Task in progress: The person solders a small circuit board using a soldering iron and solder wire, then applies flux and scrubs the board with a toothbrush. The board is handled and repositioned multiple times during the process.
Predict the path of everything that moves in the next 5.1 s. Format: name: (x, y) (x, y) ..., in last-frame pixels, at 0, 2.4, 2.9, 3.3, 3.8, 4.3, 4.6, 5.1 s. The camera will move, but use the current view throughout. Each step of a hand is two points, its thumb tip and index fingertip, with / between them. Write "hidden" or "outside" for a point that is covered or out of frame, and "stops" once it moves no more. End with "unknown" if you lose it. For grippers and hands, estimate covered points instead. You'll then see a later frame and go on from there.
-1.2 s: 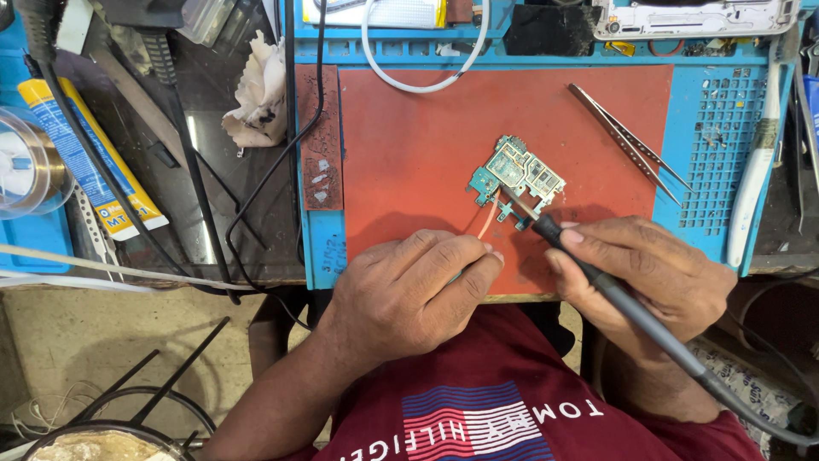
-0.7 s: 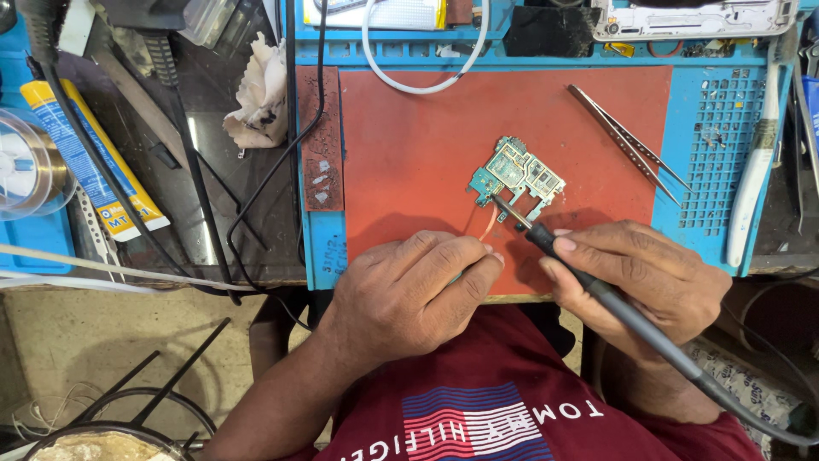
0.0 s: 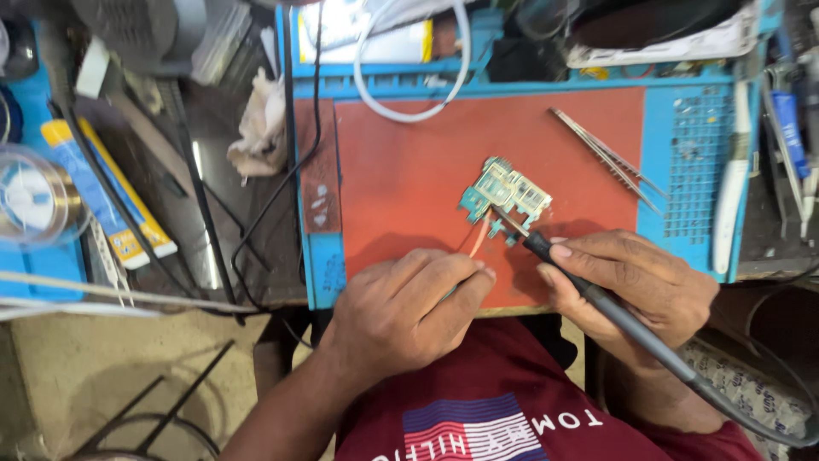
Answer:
small green circuit board: (505, 197) (505, 197) (505, 197) (505, 197) (483, 204) (492, 215) (488, 202) (483, 203)
black soldering iron: (601, 301) (667, 229) (672, 222) (689, 232) (680, 252) (673, 305) (650, 316) (619, 319)
teal spool of copper solder wick: (450, 289) (353, 192) stops
right hand: (535, 267)/(556, 242) (654, 187)/(609, 193) (697, 194)/(628, 194) (716, 208)/(637, 196) (637, 219)/(636, 204) (601, 248)/(606, 222) (570, 253)/(588, 230) (540, 251)/(553, 233)

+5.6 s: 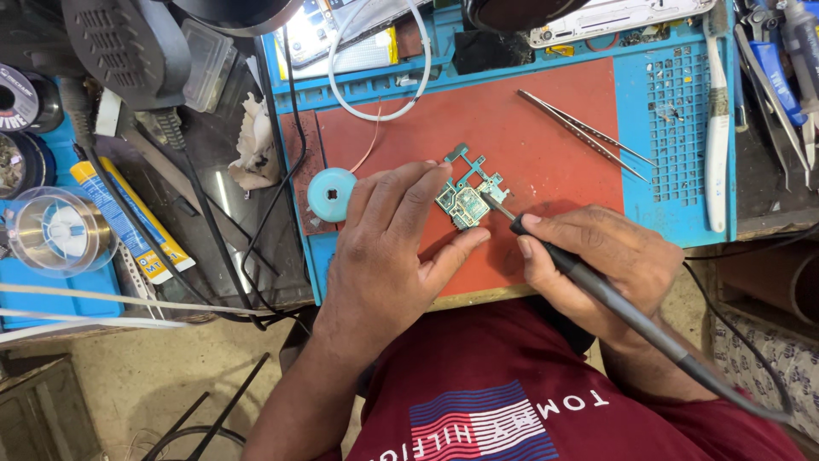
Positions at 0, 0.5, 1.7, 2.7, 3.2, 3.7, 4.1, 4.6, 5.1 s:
small green circuit board: (470, 193) (468, 198) (467, 202) (466, 202) (467, 202) (465, 202) (454, 202) (449, 198) (446, 194)
black soldering iron: (608, 295) (631, 277) (604, 292) (603, 289) (610, 284) (606, 287) (682, 215) (680, 206) outside
left hand: (481, 239)/(444, 164) (473, 240)/(444, 162) (485, 250)/(440, 168) (484, 251)/(440, 170) (485, 251)/(441, 169) (481, 250)/(437, 171) (469, 245)/(428, 168) (465, 244)/(425, 169) (463, 239)/(427, 166)
right hand: (520, 237)/(536, 215) (557, 227)/(564, 205) (522, 249)/(537, 219) (523, 248)/(537, 219) (527, 244)/(539, 218) (534, 249)/(545, 224) (683, 189)/(642, 196) (677, 184)/(647, 181) outside

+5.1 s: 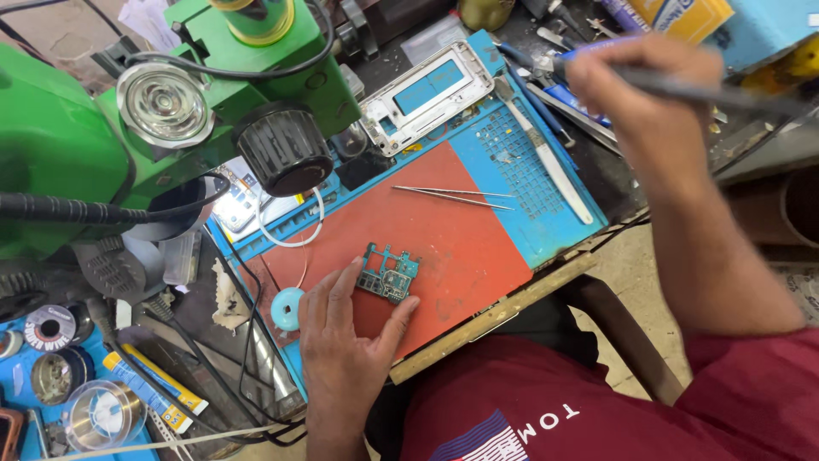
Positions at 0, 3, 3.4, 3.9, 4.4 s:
black soldering iron: (678, 87) hidden (696, 133) (555, 304) (518, 297)
left hand: (412, 304)/(356, 261) (405, 294)/(360, 251) stops

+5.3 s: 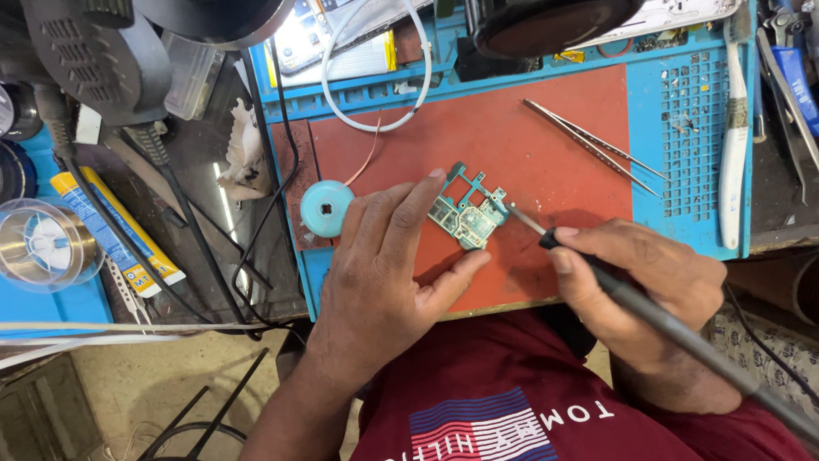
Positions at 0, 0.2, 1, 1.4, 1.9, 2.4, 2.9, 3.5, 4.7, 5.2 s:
small green circuit board: (468, 209) (472, 216) (483, 214) (488, 207) stops
black soldering iron: (633, 301) (651, 275) (650, 300) (594, 317) (590, 315) (591, 312) (591, 309) (591, 307) outside hidden
left hand: (479, 263)/(438, 172) (481, 275)/(449, 176) (497, 261)/(434, 144) (484, 266)/(424, 159) (489, 271)/(426, 161) (497, 272)/(429, 164) (497, 272)/(429, 165) (498, 272)/(428, 165) (476, 261)/(417, 160) (475, 254)/(415, 151)
right hand: (553, 242)/(570, 221) (575, 241)/(592, 217) (580, 245)/(593, 221) (513, 263)/(522, 258) (508, 259)/(517, 246) (515, 266)/(523, 253) (513, 267)/(525, 245) (514, 262)/(527, 242) outside unknown

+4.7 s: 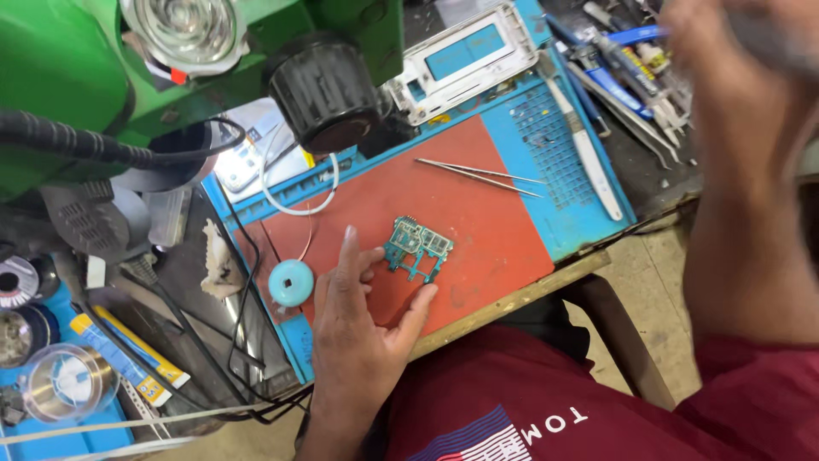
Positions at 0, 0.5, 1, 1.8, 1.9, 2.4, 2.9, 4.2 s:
white toothbrush: (578, 134) (578, 134) (578, 134) (623, 178) (645, 174) hidden hidden (469, 295)
yellow squeeze bottle: hidden hidden outside outside outside outside (793, 145) (353, 319)
left hand: (428, 294)/(347, 227) (428, 288)/(345, 221) (421, 293)/(340, 226) (427, 317)/(403, 291) (429, 337)/(419, 324) (445, 389)/(425, 402) (480, 380)/(461, 363) (373, 326)/(336, 290)

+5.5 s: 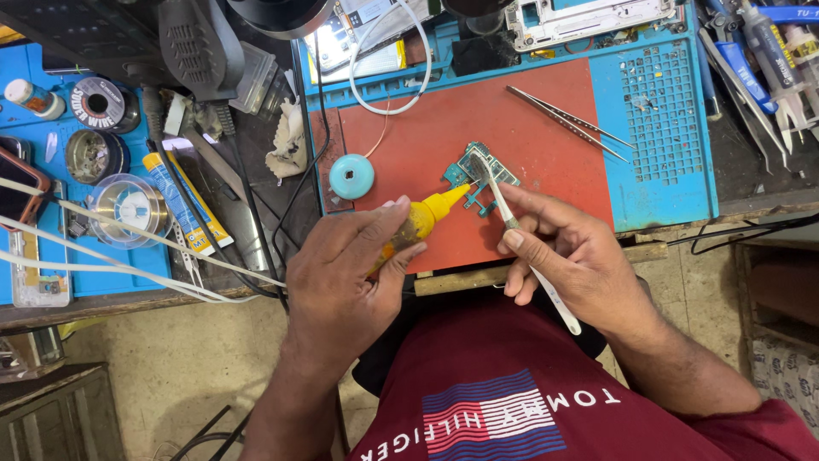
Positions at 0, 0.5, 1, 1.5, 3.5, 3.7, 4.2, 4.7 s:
white toothbrush: (518, 237) (515, 239) (513, 239) (515, 238) (544, 203) (519, 187) (503, 184) (506, 186)
left hand: (416, 246)/(405, 202) (409, 237)/(396, 192) (410, 236)/(397, 189) (412, 236)/(397, 189) (130, 312)/(33, 354) (454, 257)/(404, 198) (486, 221)/(412, 130) (490, 223)/(425, 128)
right hand: (516, 243)/(501, 189) (512, 245)/(497, 192) (511, 245)/(495, 194) (512, 243)/(496, 193) (547, 222)/(539, 175) (529, 218)/(509, 175) (531, 224)/(502, 178) (539, 235)/(508, 189)

